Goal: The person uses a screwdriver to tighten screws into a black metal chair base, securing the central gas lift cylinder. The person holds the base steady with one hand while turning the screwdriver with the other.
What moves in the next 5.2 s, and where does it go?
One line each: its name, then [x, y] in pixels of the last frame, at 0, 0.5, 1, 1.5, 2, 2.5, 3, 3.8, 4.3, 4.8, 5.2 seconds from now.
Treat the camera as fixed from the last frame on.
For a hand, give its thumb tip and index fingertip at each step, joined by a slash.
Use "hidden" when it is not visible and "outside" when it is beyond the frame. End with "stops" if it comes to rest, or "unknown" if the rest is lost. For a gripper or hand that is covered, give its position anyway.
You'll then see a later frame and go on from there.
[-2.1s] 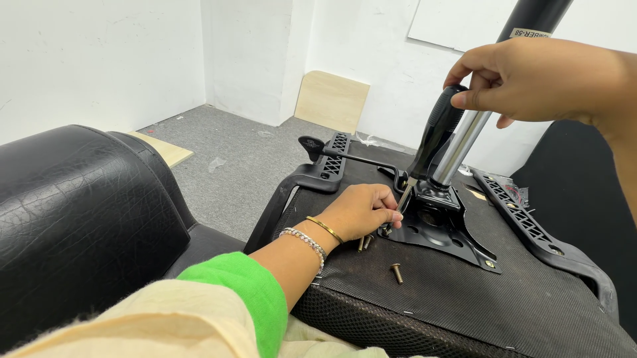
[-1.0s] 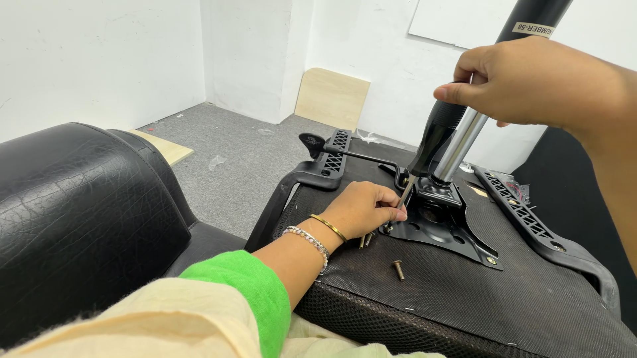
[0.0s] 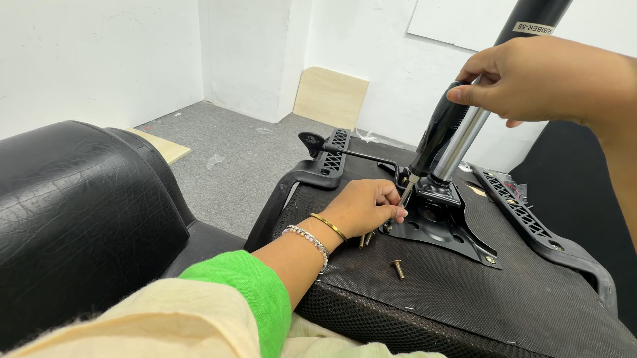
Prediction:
right hand: [459, 95]/[475, 86] [451, 94]/[498, 107] [473, 90]/[466, 86] [453, 90]/[473, 89] [451, 92]/[486, 108] [462, 106]/[452, 88] [435, 102]/[466, 91] [460, 94]/[472, 90] [443, 91]/[493, 112] [453, 94]/[451, 80] [439, 85]/[482, 95]

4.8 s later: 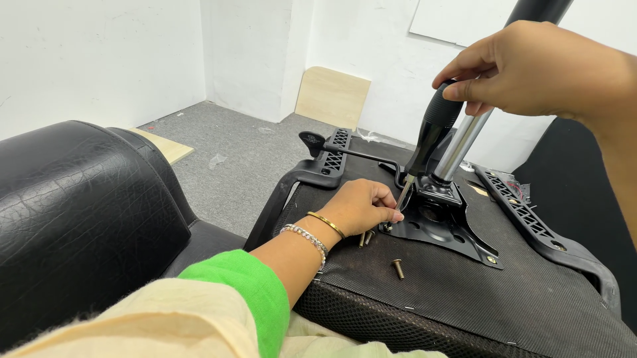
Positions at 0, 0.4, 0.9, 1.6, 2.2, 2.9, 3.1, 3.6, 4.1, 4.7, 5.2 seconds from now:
right hand: [454, 94]/[452, 81] [440, 86]/[482, 96] [468, 87]/[456, 78] [435, 93]/[472, 98] [443, 88]/[415, 91] [437, 109]/[455, 111] [435, 86]/[419, 79] [440, 103]/[444, 90] [433, 96]/[467, 121] [436, 98]/[466, 110] [446, 73]/[441, 94]

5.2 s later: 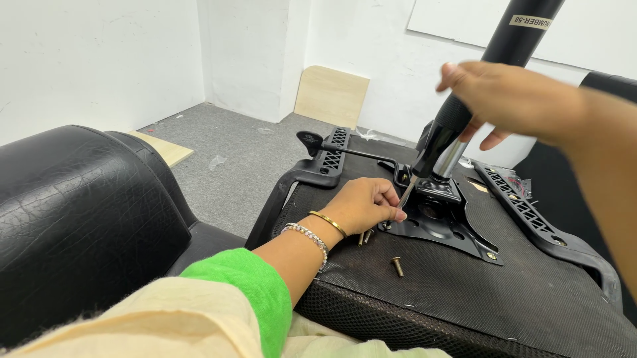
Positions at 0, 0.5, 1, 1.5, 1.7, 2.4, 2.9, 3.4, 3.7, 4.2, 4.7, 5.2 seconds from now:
black-handled screwdriver: [430, 152] [425, 146] [424, 149] [422, 146] [422, 145] [424, 147] [412, 145] [413, 143] [414, 144] [421, 144] [424, 148] [419, 147]
right hand: [445, 68]/[440, 89] [445, 99]/[466, 89] [439, 86]/[474, 100] [440, 96]/[452, 86] [429, 94]/[461, 94] [446, 75]/[473, 104] [442, 101]/[414, 74] [432, 96]/[425, 77] [436, 93]/[434, 79] [432, 94]/[447, 88] [441, 100]/[468, 101] [435, 105]/[419, 87]

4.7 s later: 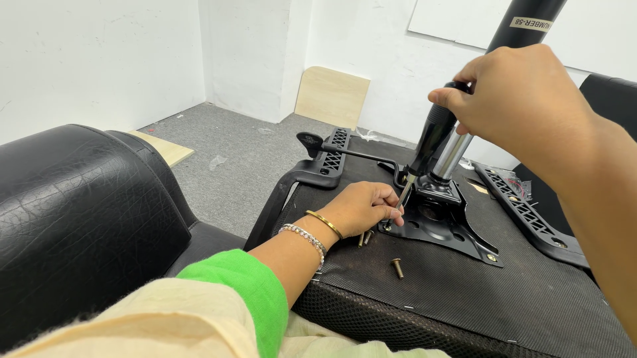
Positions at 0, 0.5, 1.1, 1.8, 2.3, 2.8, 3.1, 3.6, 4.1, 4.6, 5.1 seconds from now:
black-handled screwdriver: [426, 149] [420, 148] [419, 146] [422, 145] [421, 146] [423, 147] [422, 148] [423, 148] [458, 136] [492, 208] [485, 211]
left hand: [397, 212]/[398, 214] [396, 212]/[396, 213] [396, 211]/[396, 214] [396, 211]/[398, 215] [398, 220]/[398, 214] [397, 212]/[394, 208] [396, 211]/[393, 209] [396, 211]/[393, 209] [403, 206]/[388, 212] [393, 235]/[373, 225] [368, 254]/[362, 233]
right hand: [443, 101]/[470, 103] [437, 107]/[421, 89] [426, 106]/[434, 84] [428, 106]/[443, 92] [428, 104]/[417, 94] [426, 102]/[425, 92] [426, 102]/[429, 93] [428, 105]/[436, 88] [488, 71]/[513, 53] [463, 134]/[471, 129] [451, 139]/[461, 133]

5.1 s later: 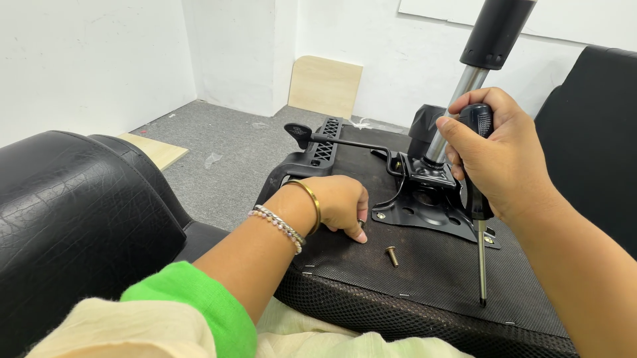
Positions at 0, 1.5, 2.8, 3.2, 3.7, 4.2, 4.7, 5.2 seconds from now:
black-handled screwdriver: [479, 194] [483, 256] [559, 213] [533, 209] [511, 199] [484, 197] [471, 201] [485, 202]
brass screw: [362, 226] hidden [500, 174] [490, 168] [470, 155] [449, 157] [446, 158] [454, 162]
left hand: [363, 245]/[357, 224] [399, 228]/[395, 213] [408, 206]/[392, 206] [407, 206]/[391, 207] [394, 207]/[385, 205] [393, 214]/[384, 212] [393, 213]/[383, 210] [399, 212]/[389, 208]
right hand: [440, 122]/[451, 115] [396, 235]/[393, 216] [501, 166]/[513, 167] [484, 162]/[491, 171] [472, 159]/[473, 164] [445, 165]/[449, 165] [431, 176]/[437, 176] [439, 167]/[446, 168]

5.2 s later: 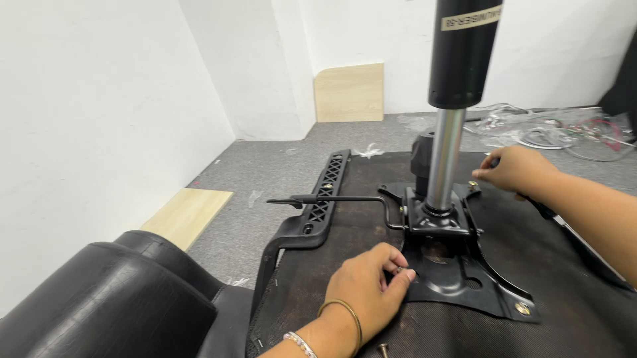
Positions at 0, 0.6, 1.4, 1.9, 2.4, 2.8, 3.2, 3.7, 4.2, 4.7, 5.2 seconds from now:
black-handled screwdriver: [545, 211] [578, 277] [619, 115] [523, 113] [516, 120] [514, 126] [513, 128] [518, 119] [516, 119] [516, 120] [513, 124]
brass screw: [400, 270] [394, 248] [411, 249] [405, 252] stops
left hand: [412, 276]/[402, 269] [398, 259]/[393, 246] [419, 257]/[415, 251] [412, 259]/[413, 257] [412, 259]/[411, 256] [415, 261]/[413, 259] stops
right hand: [473, 177]/[485, 174] [480, 235]/[492, 226] [620, 65]/outside [532, 86]/[552, 52] [528, 91]/[547, 58] [529, 91]/[550, 59] [536, 92]/[555, 65] [531, 85]/[553, 56] [528, 86]/[549, 58] [531, 87]/[554, 56] [532, 88]/[554, 61]

